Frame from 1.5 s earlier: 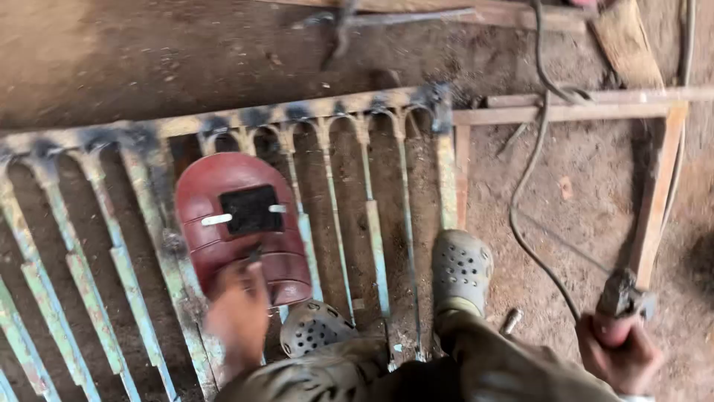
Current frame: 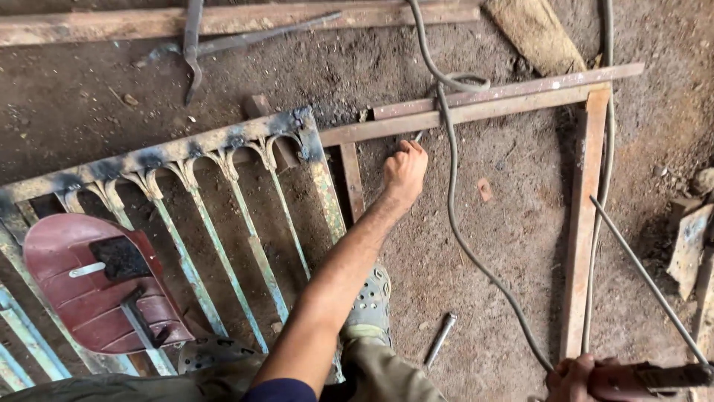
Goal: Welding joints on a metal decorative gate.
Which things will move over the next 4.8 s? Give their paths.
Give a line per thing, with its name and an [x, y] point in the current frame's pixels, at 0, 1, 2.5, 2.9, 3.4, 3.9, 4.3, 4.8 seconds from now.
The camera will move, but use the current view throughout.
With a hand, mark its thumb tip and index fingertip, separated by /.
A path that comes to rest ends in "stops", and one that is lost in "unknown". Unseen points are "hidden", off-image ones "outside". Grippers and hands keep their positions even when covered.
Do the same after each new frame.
red electrode holder with electrode: [625, 381] [605, 355] [485, 278] [503, 284] [418, 241] [395, 202] [390, 208] [387, 199]
short thin metal rod: [416, 140] [423, 158] [269, 162] [267, 155] [257, 153] [262, 154] stops
left hand: [406, 158]/[409, 137] [407, 175]/[412, 161] [314, 156]/[318, 157] [319, 150]/[320, 158] [315, 160]/[313, 163] [316, 153]/[318, 161] stops
right hand: [583, 347]/[596, 355] [557, 336]/[561, 342] [451, 290]/[463, 280] [467, 283]/[482, 293] [389, 247]/[408, 234] [378, 220]/[385, 222] [374, 225]/[382, 216] [375, 217]/[381, 214]

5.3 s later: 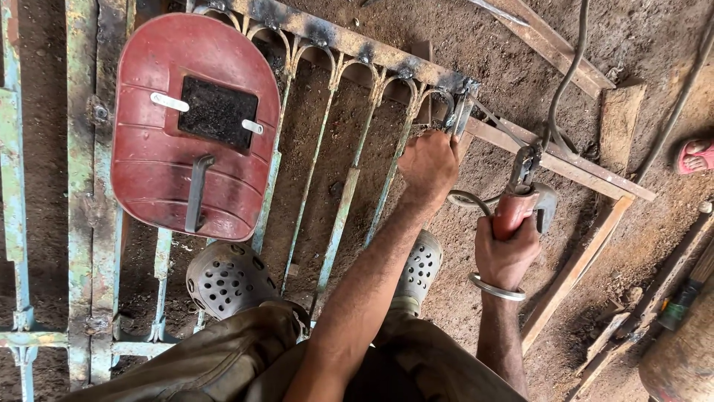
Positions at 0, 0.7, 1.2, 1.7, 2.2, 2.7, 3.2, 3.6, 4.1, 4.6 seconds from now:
red electrode holder with electrode: [514, 208] [535, 225] [525, 225] [505, 211] [503, 208] [504, 211] [554, 239] [540, 231] [516, 213] [505, 208]
short thin metal rod: [460, 118] [459, 117] [449, 120] [449, 119] [451, 119] [448, 131] [447, 120] [446, 119] [450, 118] [452, 117]
left hand: [456, 136]/[447, 148] [456, 138]/[448, 151] [447, 142]/[438, 154] stops
right hand: [492, 218]/[502, 217] [506, 219]/[503, 230] [495, 229]/[508, 228] [480, 220]/[492, 220] [481, 216]/[490, 216] [480, 219]/[492, 220] [515, 235]/[525, 232] [504, 232]/[515, 229] [489, 220]/[497, 223] [481, 214]/[491, 209]

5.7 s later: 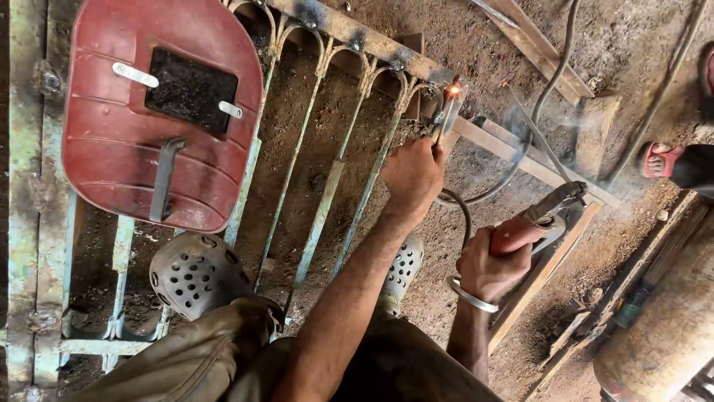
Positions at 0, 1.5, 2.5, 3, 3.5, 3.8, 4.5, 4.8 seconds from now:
red electrode holder with electrode: [522, 231] [497, 215] [496, 213] [511, 212] [509, 220] [517, 223] [497, 215] [495, 214]
right hand: [491, 229]/[502, 225] [473, 220]/[481, 217] [474, 217]/[479, 215] [477, 217]/[484, 208] [474, 219]/[488, 215] [484, 224]/[493, 222] [471, 219]/[477, 223] [468, 218]/[475, 219]

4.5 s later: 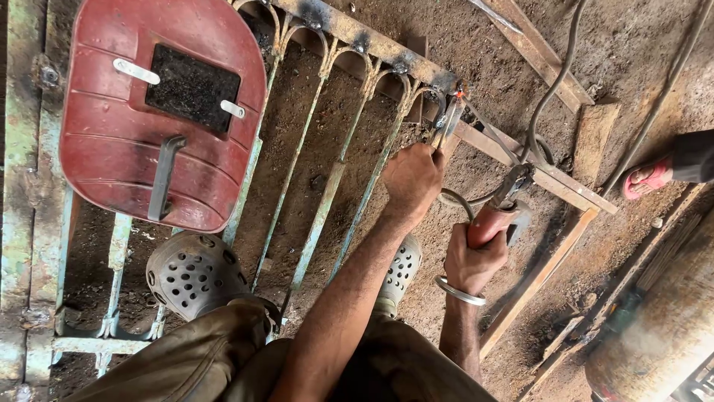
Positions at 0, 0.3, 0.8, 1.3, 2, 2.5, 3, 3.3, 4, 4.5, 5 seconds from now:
red electrode holder with electrode: [494, 219] [493, 218] [493, 218] [504, 224] [493, 217] [492, 216] [493, 214] [508, 227] [509, 222] stops
right hand: [469, 222]/[475, 226] [466, 222]/[473, 223] [466, 221]/[475, 222] [478, 226]/[483, 230] [467, 222]/[474, 219] [464, 221]/[475, 215] [464, 222]/[477, 221] [480, 229]/[488, 235] [476, 230]/[485, 231] stops

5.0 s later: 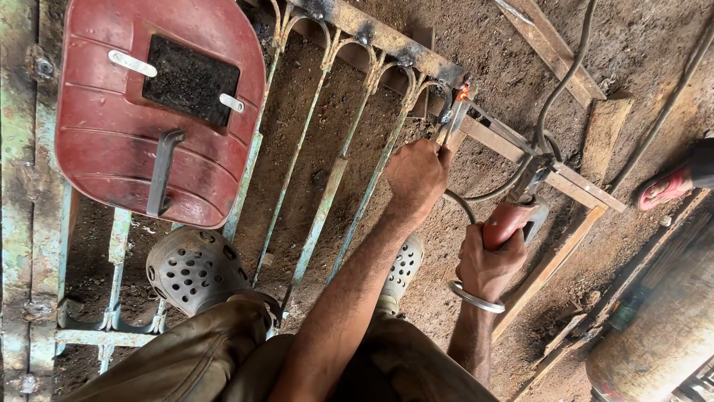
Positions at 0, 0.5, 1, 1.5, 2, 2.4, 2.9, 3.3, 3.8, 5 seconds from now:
red electrode holder with electrode: [510, 218] [552, 232] [512, 222] [510, 219] [510, 220] [512, 218] [511, 219] [522, 224] [529, 231] [509, 218]
short thin metal rod: [453, 118] [455, 117] [450, 118] [452, 120] [449, 134] [453, 127] [454, 125] [454, 123] [442, 128] [445, 133]
left hand: [448, 148]/[435, 159] [451, 150]/[431, 158] [447, 144]/[430, 156] [450, 149]/[434, 159] [447, 151]/[437, 155] [449, 148]/[434, 159] [453, 147]/[439, 156] [448, 145]/[448, 155] [437, 148]/[435, 158] [431, 148]/[430, 158]
right hand: [478, 227]/[486, 226] [519, 226]/[519, 225] [478, 228]/[487, 225] [476, 227]/[484, 225] [479, 225]/[485, 226] [478, 226]/[488, 224] [477, 225]/[487, 225] [484, 229]/[494, 226] [493, 231]/[502, 231] [477, 224]/[483, 227]

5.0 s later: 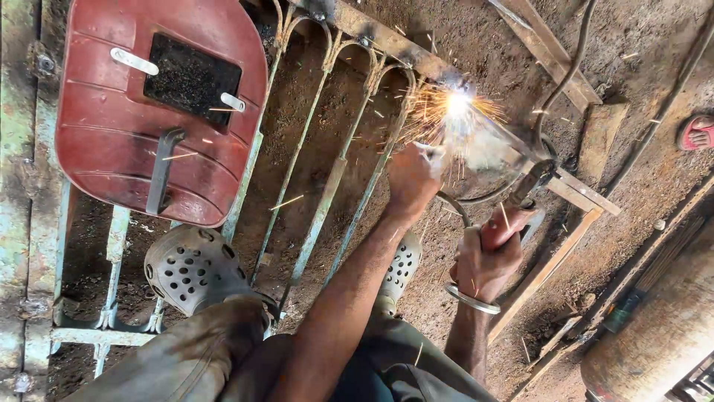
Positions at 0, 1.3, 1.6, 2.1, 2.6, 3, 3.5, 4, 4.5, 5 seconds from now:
red electrode holder with electrode: [508, 221] [506, 221] [505, 222] [507, 221] [526, 231] [557, 250] [551, 245] [547, 241] [555, 304] [425, 301]
short thin metal rod: [445, 136] [445, 129] [446, 133] [447, 142] [450, 137] [403, 98] [436, 67] [463, 88] [476, 93] [496, 130]
left hand: [431, 150]/[429, 161] [439, 152]/[437, 157] [439, 155]/[439, 159] [437, 157]/[438, 159] [452, 157]/[450, 171] [415, 91]/[408, 108] [420, 107]/[411, 115] [443, 121]/[434, 115] [459, 125]/[449, 122] [471, 146]/[462, 146]
right hand: [476, 226]/[482, 229] [476, 224]/[482, 228] [473, 229]/[480, 227] [474, 230]/[484, 225] [487, 229]/[501, 224] [518, 240]/[529, 248] [519, 241]/[531, 240] [519, 238]/[528, 240] [538, 286]/[540, 287] [424, 295]/[411, 304]

